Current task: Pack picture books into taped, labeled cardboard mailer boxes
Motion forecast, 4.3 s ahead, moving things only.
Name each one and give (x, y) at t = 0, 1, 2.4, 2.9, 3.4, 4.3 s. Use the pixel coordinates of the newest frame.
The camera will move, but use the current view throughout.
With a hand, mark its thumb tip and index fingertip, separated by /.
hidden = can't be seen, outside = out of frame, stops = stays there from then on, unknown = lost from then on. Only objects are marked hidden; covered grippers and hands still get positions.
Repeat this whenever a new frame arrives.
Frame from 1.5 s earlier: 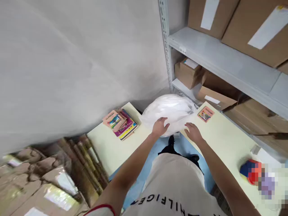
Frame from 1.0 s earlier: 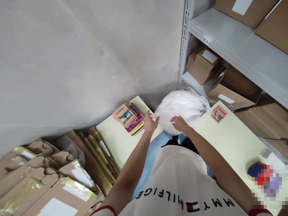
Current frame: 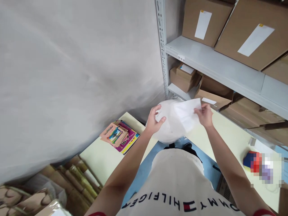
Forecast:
white foam wrapping sheet: (185, 114) (217, 138) (212, 141) (216, 139) stops
small pink picture book: (206, 114) (206, 114) (206, 114) (206, 114) (205, 114) (227, 149)
left hand: (165, 117)/(161, 107) (210, 115)/(210, 116) (203, 140)/(198, 126) (207, 124)/(202, 116) (201, 115)/(201, 115) (219, 151)/(221, 148)
right hand: (194, 109)/(200, 108) (253, 154)/(251, 155) (219, 157)/(222, 148) (214, 133)/(214, 130) (206, 119)/(206, 118) (229, 156)/(228, 156)

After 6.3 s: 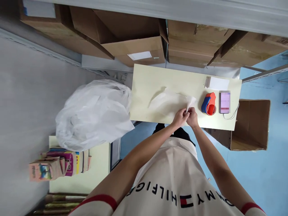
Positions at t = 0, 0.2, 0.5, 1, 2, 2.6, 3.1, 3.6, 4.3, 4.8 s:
white foam wrapping sheet: (170, 103) (168, 102) (170, 102) (173, 102) (172, 106) (166, 103) (162, 104) (140, 80) (137, 80) (137, 80)
small pink picture book: (189, 105) (184, 105) (184, 107) (185, 109) (175, 107) (168, 105) (164, 105) (144, 82) (141, 79) (141, 79)
left hand: (188, 113)/(188, 110) (178, 109)/(180, 108) (176, 109)/(178, 107) (179, 112)/(180, 107) (173, 116)/(170, 110) (161, 105)/(164, 107) (159, 109)/(158, 108) (146, 94)/(144, 89) (150, 106)/(150, 99) (139, 145)/(137, 137)
right hand: (183, 113)/(187, 111) (180, 115)/(181, 110) (185, 116)/(186, 112) (185, 115)/(187, 113) (177, 115)/(181, 111) (163, 111)/(168, 107) (166, 112)/(170, 109) (151, 94)/(152, 90) (155, 101)/(157, 97) (144, 130)/(147, 126)

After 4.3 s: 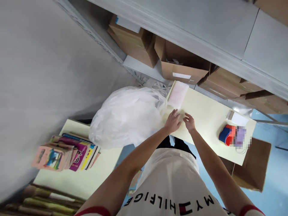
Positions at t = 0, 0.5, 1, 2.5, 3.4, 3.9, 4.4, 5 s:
cardboard mailer box with white labels: hidden outside outside outside outside (137, 210) (210, 151) (219, 130)
left hand: (180, 122)/(181, 115) (163, 156)/(162, 148) outside/(107, 215) outside outside outside/(108, 210) unknown
right hand: (183, 118)/(184, 113) (174, 144)/(174, 139) (118, 199)/(123, 183) outside outside (177, 201)/(179, 185) (238, 162)/(236, 156) (235, 146)/(234, 142)

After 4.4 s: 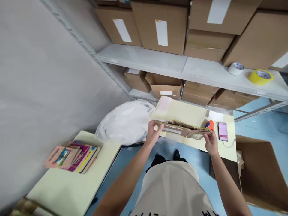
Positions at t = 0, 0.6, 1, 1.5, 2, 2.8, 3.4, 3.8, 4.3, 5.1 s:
cardboard mailer box with white labels: (181, 129) (185, 113) (184, 115) (182, 122) (182, 121) (183, 117) (183, 123) stops
right hand: (204, 133)/(204, 132) (201, 124)/(202, 122) (198, 121)/(201, 118) (194, 123)/(192, 120) (191, 130)/(191, 125) (194, 124)/(196, 120) (195, 132)/(196, 131) (195, 127)/(195, 122) (193, 127)/(202, 115) (205, 128)/(208, 128)

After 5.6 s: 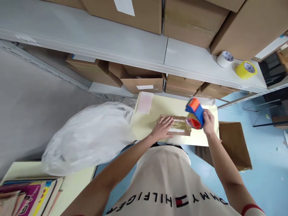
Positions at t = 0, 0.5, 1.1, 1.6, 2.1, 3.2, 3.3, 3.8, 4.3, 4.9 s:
cardboard mailer box with white labels: (176, 125) (179, 127) (180, 128) (178, 128) hidden (170, 125) (170, 125) (167, 125) (166, 124) (172, 125)
red and blue tape dispenser: (195, 113) (183, 124) (187, 124) (190, 126) (187, 127) (195, 126) (193, 126) (192, 127) (196, 123) (197, 126)
left hand: (172, 136)/(175, 122) (172, 137)/(174, 124) (178, 119)/(178, 122) (167, 124)/(165, 126) unknown
right hand: (203, 112)/(198, 113) (186, 120)/(185, 122) (191, 121)/(188, 122) (193, 124)/(190, 123) (191, 125)/(188, 123) (197, 124)/(196, 123) (196, 123)/(194, 122) (194, 127)/(196, 127) (189, 127)/(192, 129) (196, 131)/(195, 130)

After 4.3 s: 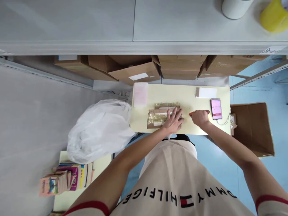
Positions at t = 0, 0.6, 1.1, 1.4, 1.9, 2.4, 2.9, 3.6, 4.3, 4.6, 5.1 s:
cardboard mailer box with white labels: (164, 116) (168, 118) (165, 118) (170, 116) (169, 112) (169, 111) (169, 121) (166, 138) (172, 109) (171, 108) (172, 111)
red and blue tape dispenser: (198, 113) (201, 115) (204, 116) stops
left hand: (181, 128)/(184, 120) (162, 121)/(155, 107) (153, 127)/(153, 117) (152, 115)/(154, 108) (155, 121)/(154, 112) (154, 123)/(157, 117) (154, 132)/(157, 125) (148, 138)/(151, 133) (152, 112)/(147, 105) (153, 112)/(156, 108) (162, 121)/(156, 103)
right hand: (189, 118)/(194, 120) (200, 121)/(200, 119) (176, 127)/(180, 113) (187, 105)/(187, 106) (186, 119)/(186, 112) (183, 122)/(182, 115) (183, 130)/(182, 124) (181, 145)/(180, 135) unknown

